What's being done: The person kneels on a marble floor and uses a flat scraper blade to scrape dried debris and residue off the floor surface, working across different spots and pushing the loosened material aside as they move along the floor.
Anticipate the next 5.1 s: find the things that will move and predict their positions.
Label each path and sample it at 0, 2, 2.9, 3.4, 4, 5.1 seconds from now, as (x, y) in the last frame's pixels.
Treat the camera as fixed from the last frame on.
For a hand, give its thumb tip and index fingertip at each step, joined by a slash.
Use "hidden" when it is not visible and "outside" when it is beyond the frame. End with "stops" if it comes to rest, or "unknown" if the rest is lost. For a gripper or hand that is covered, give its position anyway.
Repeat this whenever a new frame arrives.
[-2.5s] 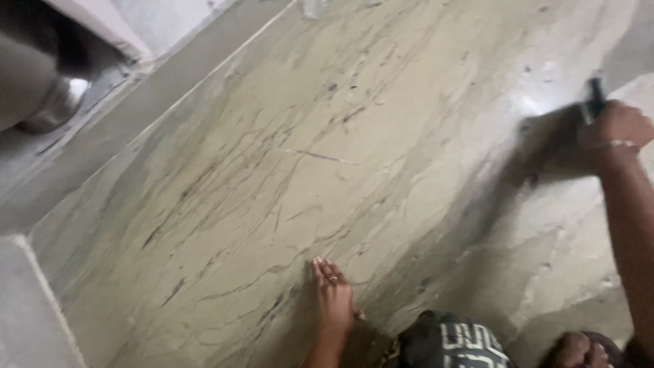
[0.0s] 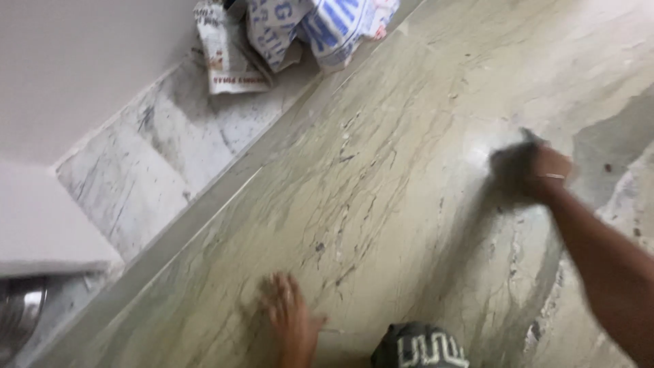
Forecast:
metal scraper blade with black handle: (531, 145) (503, 110) (570, 93) (538, 173) (601, 143) (586, 147)
right hand: (516, 157)/(527, 143) (513, 127)/(511, 122) (583, 112)/(579, 96) (528, 188)/(534, 175) (564, 166)/(577, 163) (557, 153)/(576, 148)

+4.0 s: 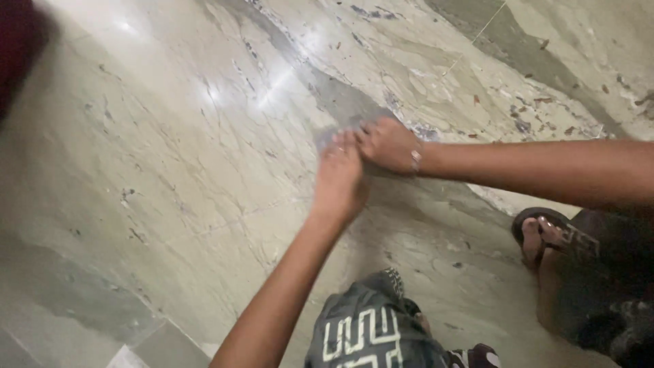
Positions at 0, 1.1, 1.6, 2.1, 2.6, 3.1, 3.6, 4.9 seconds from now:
metal scraper blade with black handle: (353, 133) (335, 126) (388, 131) (459, 221) (523, 271) (524, 78) (503, 250) (623, 209)
left hand: (362, 177)/(353, 138) (329, 152)/(330, 128) (385, 155)/(386, 134) (456, 249)/(457, 217) (509, 288)/(509, 257) (497, 107)/(520, 54) (343, 230)/(328, 179) (399, 185)/(397, 153)
right hand: (373, 155)/(365, 141) (344, 152)/(336, 134) (400, 160)/(390, 140) (465, 243)/(449, 218) (517, 292)/(510, 264) (518, 95)/(504, 83) (506, 253)/(485, 248) (622, 225)/(603, 211)

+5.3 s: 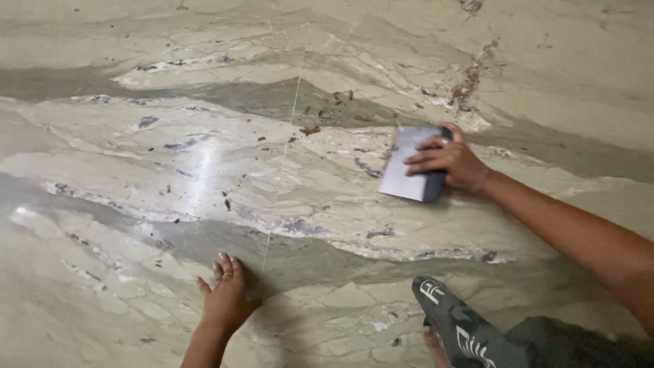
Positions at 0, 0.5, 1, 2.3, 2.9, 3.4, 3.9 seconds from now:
metal scraper blade with black handle: (415, 164) (274, 122) (577, 145) (445, 132) (468, 128) (460, 123) (457, 110)
left hand: (258, 298)/(232, 255) (258, 312)/(235, 253) (261, 299)/(251, 249) (274, 299)/(250, 239) (277, 301)/(252, 239) (275, 294)/(255, 240) (276, 301)/(254, 243)
right hand: (435, 172)/(407, 174) (293, 114)/(280, 124) (580, 142)/(596, 134) (451, 133)/(476, 123) (467, 123)/(491, 112) (462, 119)/(483, 101) (465, 120)/(477, 94)

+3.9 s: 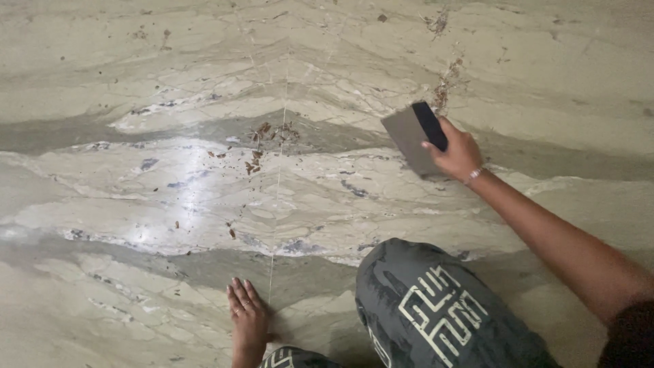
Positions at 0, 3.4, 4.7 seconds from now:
metal scraper blade with black handle: (415, 138) (353, 131) (331, 98)
right hand: (423, 145)/(430, 123) (367, 139)/(368, 119) (355, 109)/(344, 95)

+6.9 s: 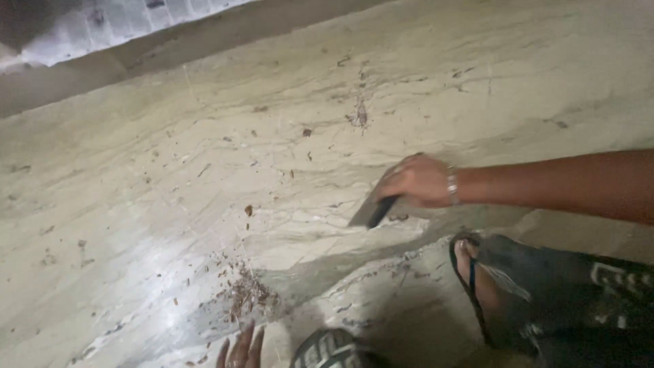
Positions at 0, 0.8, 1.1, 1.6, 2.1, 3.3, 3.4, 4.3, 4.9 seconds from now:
metal scraper blade with black handle: (376, 201) (451, 138) (355, 124) (409, 122) (377, 117) (334, 168) (363, 147) (238, 170) (292, 203)
right hand: (398, 192)/(377, 198) (464, 148)/(438, 143) (387, 124)/(357, 134) (439, 132)/(408, 130) (403, 118)/(375, 124) (340, 165)/(342, 146) (371, 145)/(377, 126) (243, 172)/(239, 154) (300, 197)/(305, 173)

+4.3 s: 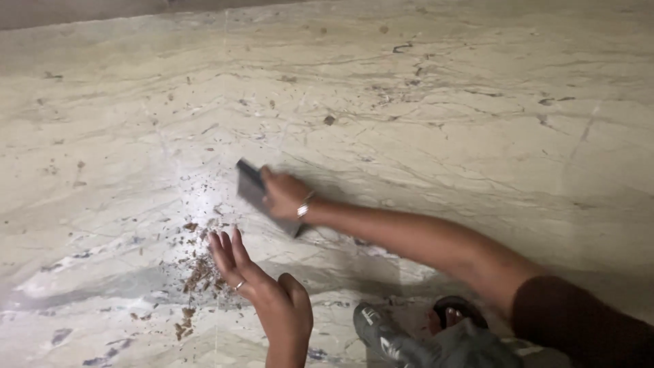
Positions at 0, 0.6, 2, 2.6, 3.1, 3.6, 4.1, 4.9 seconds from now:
metal scraper blade with black handle: (264, 194) (314, 236) (325, 144) (317, 130) (282, 130) (277, 103) (271, 104) (282, 111)
left hand: (278, 280)/(235, 232) (239, 271)/(187, 221) (335, 253)/(312, 200) (326, 252)/(302, 201) (328, 281)/(302, 240) (336, 274)/(319, 242) (274, 162)/(259, 119) (281, 146)/(284, 130)
right hand: (267, 197)/(268, 175) (323, 232)/(335, 206) (337, 150)/(306, 145) (327, 136)/(301, 131) (292, 135)/(273, 136) (277, 112)/(263, 111) (274, 117)/(265, 110) (289, 124)/(271, 122)

